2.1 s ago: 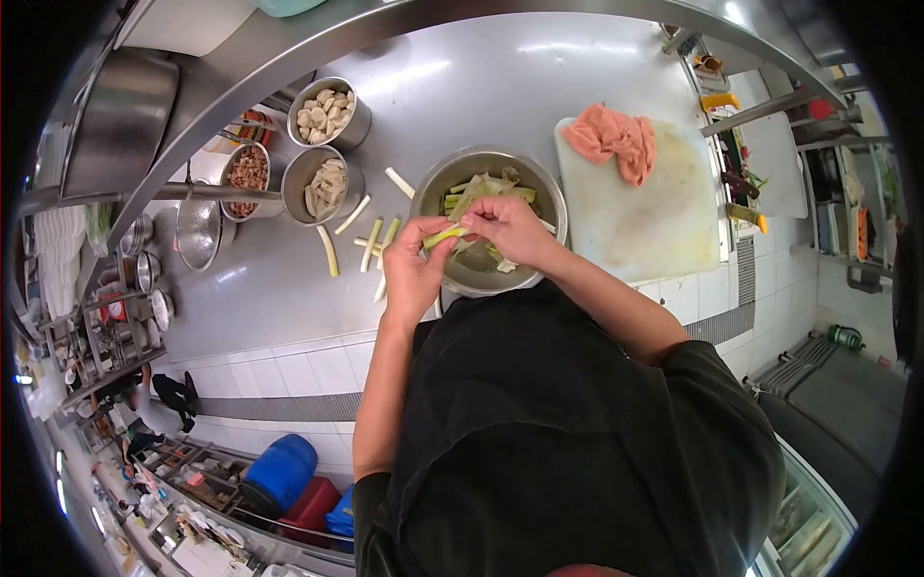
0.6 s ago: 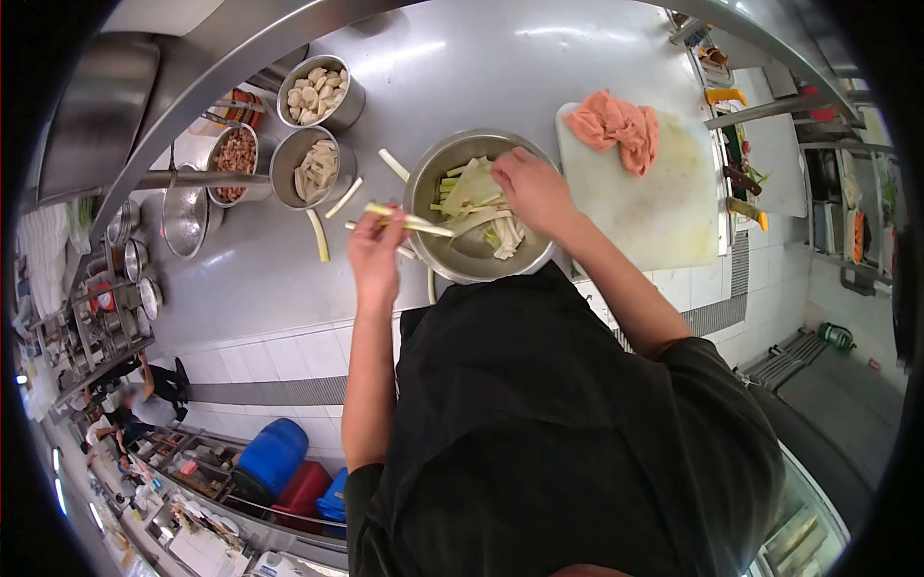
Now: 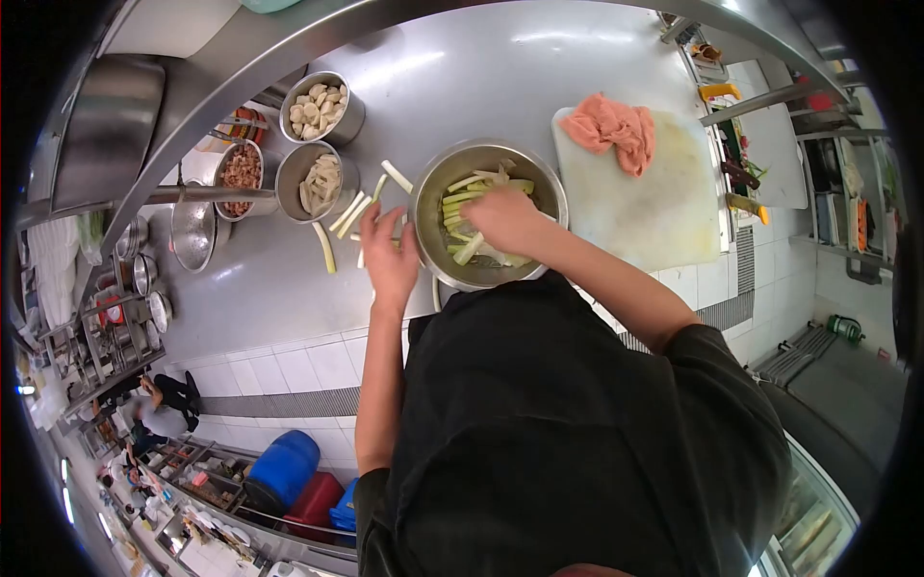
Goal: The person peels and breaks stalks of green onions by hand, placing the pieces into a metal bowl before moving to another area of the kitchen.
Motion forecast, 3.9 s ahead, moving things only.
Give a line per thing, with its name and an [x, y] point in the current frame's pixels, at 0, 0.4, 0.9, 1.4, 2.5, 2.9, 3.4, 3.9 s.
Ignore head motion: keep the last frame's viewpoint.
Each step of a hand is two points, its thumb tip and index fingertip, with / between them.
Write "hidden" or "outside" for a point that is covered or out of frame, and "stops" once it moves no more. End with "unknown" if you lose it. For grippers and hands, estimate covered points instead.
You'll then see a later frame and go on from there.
pale green onion stalks: hidden [452, 212] [450, 207] [449, 214] [434, 210] [362, 220] [360, 227] [360, 227]
pair of green onion stalks: hidden hidden hidden hidden hidden hidden [445, 214] [493, 171]
left hand: [405, 226]/[396, 208] [454, 221]/[451, 200] [453, 211]/[448, 201] [437, 205]/[443, 210] [408, 212]/[405, 208] [348, 234]/[345, 228] [429, 214]/[421, 196] [437, 211]/[435, 203]
right hand: [483, 233]/[481, 224] [461, 222]/[460, 208] [468, 208]/[459, 198] [463, 222]/[465, 210] [523, 171]/[523, 164] [469, 216]/[465, 207] [461, 223]/[449, 205] [480, 166]/[475, 179]

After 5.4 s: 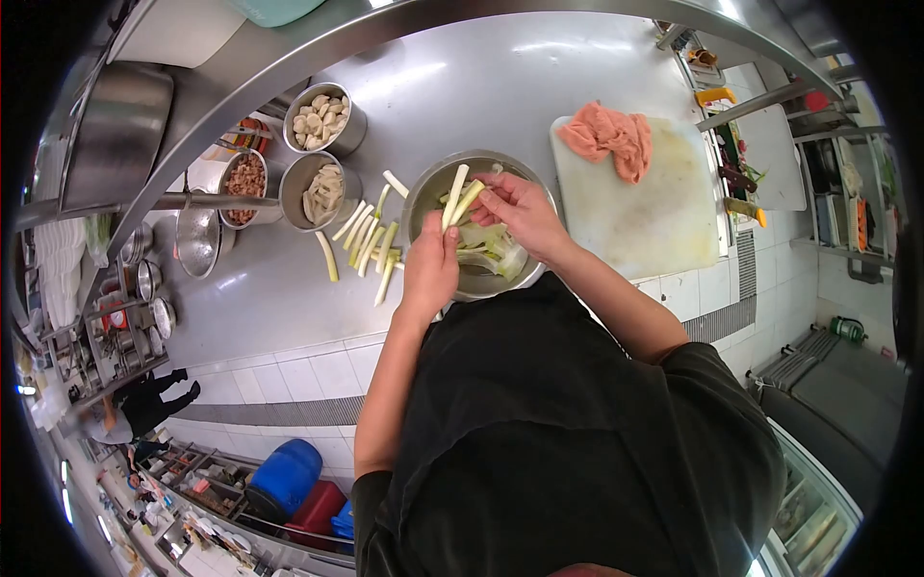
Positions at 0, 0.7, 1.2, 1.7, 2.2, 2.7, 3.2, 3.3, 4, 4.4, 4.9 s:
pair of green onion stalks: [459, 201] [434, 199] [370, 214] [386, 204] [407, 207] [398, 202] [403, 200] [378, 217] [355, 240] hidden hidden
short green onion stalk: hidden hidden hidden hidden hidden hidden hidden hidden [427, 219] [444, 220] [354, 244]
left hand: [452, 228]/[449, 219] [432, 220]/[447, 213] [379, 224]/[394, 219] [402, 219]/[419, 211] [439, 217]/[446, 202] [431, 211]/[435, 202] [420, 219]/[424, 210] [394, 238]/[393, 224] [434, 220]/[431, 204] [441, 223]/[440, 214] [359, 247]/[352, 231]
right hand: [482, 192]/[472, 183] [471, 215]/[469, 229] [498, 219]/[498, 217] [475, 226]/[471, 210] [456, 222]/[460, 212] [458, 221]/[462, 213] [466, 220]/[462, 212] [504, 210]/[494, 199] [445, 225]/[439, 211] [465, 222]/[457, 213] [497, 204]/[493, 193]

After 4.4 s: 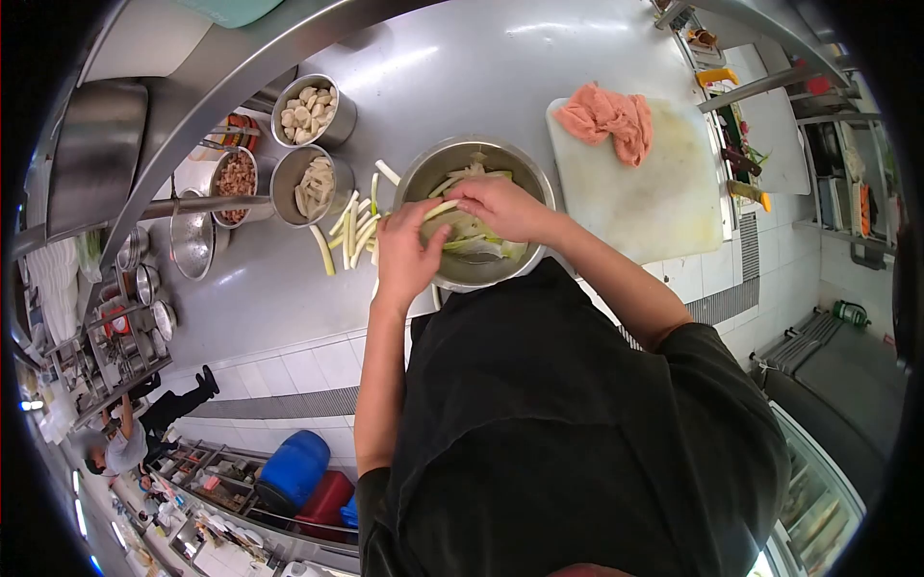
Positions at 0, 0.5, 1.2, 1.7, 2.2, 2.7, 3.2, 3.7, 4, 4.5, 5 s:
short green onion stalk: [437, 211] [347, 238] hidden hidden hidden hidden hidden hidden hidden hidden hidden
white and green onion stalk: hidden hidden [479, 197] [452, 221] [353, 218] hidden hidden hidden hidden hidden hidden
white green onion stalk: hidden hidden hidden hidden hidden [482, 208] [429, 182] [439, 181] [437, 197] [459, 214] [440, 219]
long green-tipped onion stalk: hidden hidden hidden hidden hidden hidden [476, 205] [456, 193] [496, 178] [435, 169] [366, 216]
left hand: [434, 215]/[433, 205] [352, 241]/[345, 225] [454, 212]/[456, 197] [433, 204]/[439, 203] [358, 225]/[349, 219] [473, 225]/[473, 201] [444, 205]/[446, 201] [457, 203]/[451, 180] [446, 222]/[445, 203] [445, 230]/[445, 220] [430, 229]/[436, 225]
right hand: [459, 212]/[451, 203] [493, 191]/[489, 180] [479, 192]/[480, 196] [475, 218]/[479, 219] [472, 194]/[468, 183] [490, 213]/[496, 204] [504, 202]/[492, 200] [457, 205]/[448, 199] [518, 146]/[504, 149] [454, 150]/[449, 129] [460, 213]/[462, 204]

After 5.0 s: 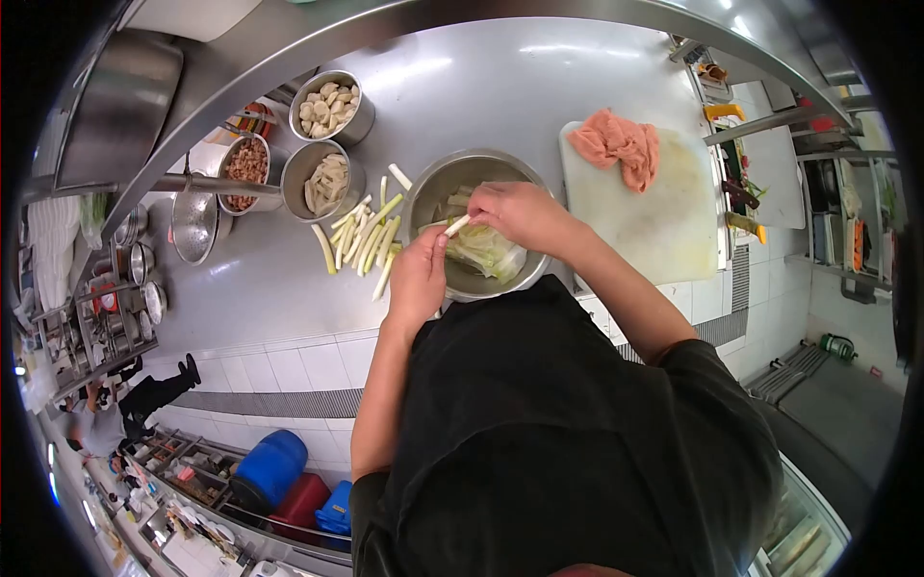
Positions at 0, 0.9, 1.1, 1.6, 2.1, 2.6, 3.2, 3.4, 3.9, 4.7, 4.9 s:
white green onion stalk: [455, 226] [429, 228] [429, 215] [332, 233] hidden hidden hidden hidden hidden hidden hidden
bunch of green onion stalks: hidden hidden hidden hidden hidden hidden [472, 210] [468, 220] [452, 241] [445, 214] [454, 211]
left hand: [444, 235]/[450, 232] [419, 228]/[433, 260] [422, 223]/[436, 250] [351, 228]/[368, 234] [403, 244]/[400, 228] [447, 235]/[458, 213] [461, 227]/[457, 221] [449, 229]/[445, 240] [437, 218]/[440, 258] [433, 217]/[451, 234] [445, 218]/[457, 238]
right hand: [475, 223]/[478, 213] [461, 238]/[468, 225] [461, 238]/[466, 229] [512, 225]/[499, 212] [497, 209]/[484, 189] [482, 233]/[483, 226] [476, 216]/[475, 189] [476, 229]/[473, 194] [475, 231]/[467, 219] [459, 238]/[464, 231] [470, 228]/[473, 221]

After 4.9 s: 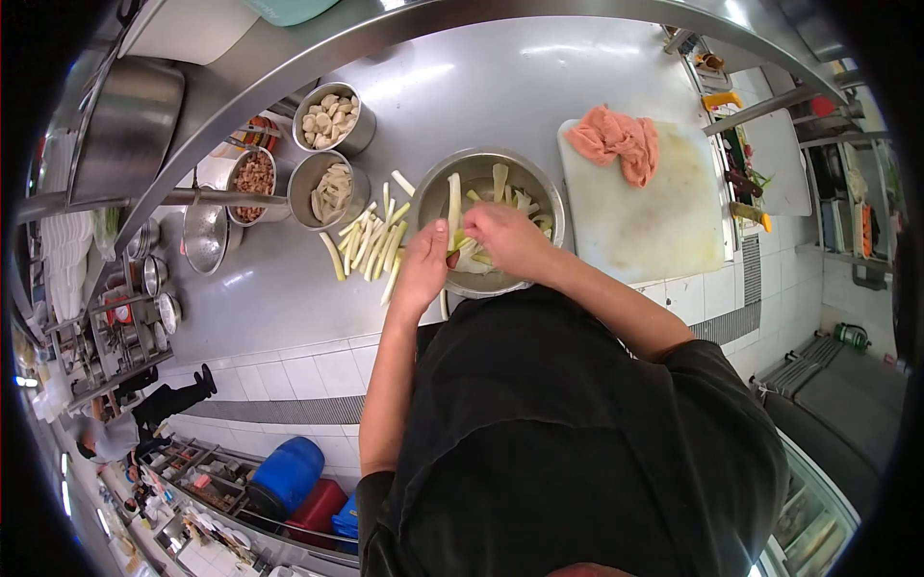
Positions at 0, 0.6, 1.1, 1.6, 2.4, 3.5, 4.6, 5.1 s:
bunch of green onion stalks: [453, 213] [454, 242] [441, 253] [435, 245] [441, 235] hidden hidden hidden
thick pale green onion stalks: hidden hidden hidden hidden hidden [470, 214] [445, 236] [450, 231]
left hand: [445, 221]/[457, 240] [436, 254]/[439, 278] [434, 256]/[428, 259] [448, 247]/[429, 242] [444, 241]/[435, 225] [450, 249]/[446, 230] [443, 239]/[442, 226] [457, 231]/[450, 216]
right hand: [468, 229]/[472, 222] [519, 171]/[522, 165] [461, 247]/[449, 240] [454, 237]/[460, 238] [455, 234]/[443, 218] [468, 209]/[472, 197] [461, 231]/[466, 234] [467, 217]/[470, 220]

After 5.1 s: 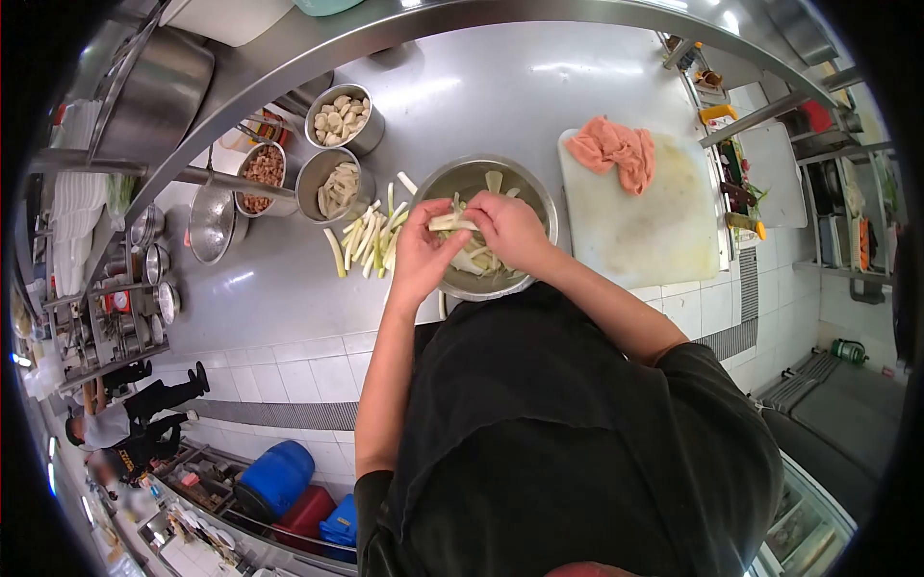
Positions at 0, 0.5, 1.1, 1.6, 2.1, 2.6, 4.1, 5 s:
thick pale green onion stalks: [452, 222] [405, 216] [377, 242] hidden hidden hidden hidden hidden
yellow-green onion stalks: hidden hidden [473, 216] [429, 207] [475, 217] [498, 218] [395, 247] [395, 247]
left hand: [459, 223]/[453, 209] [383, 220]/[387, 213] [448, 224]/[442, 205] [427, 205]/[438, 202] [453, 211]/[456, 218] [441, 210]/[438, 214] [349, 239]/[346, 233] [365, 251]/[356, 241]
right hand: [469, 212]/[471, 215] [484, 218]/[477, 206] [473, 203]/[475, 188] [468, 216]/[461, 191] [477, 217]/[481, 194] [500, 197]/[500, 184] [486, 224]/[475, 208] [459, 242]/[454, 230]

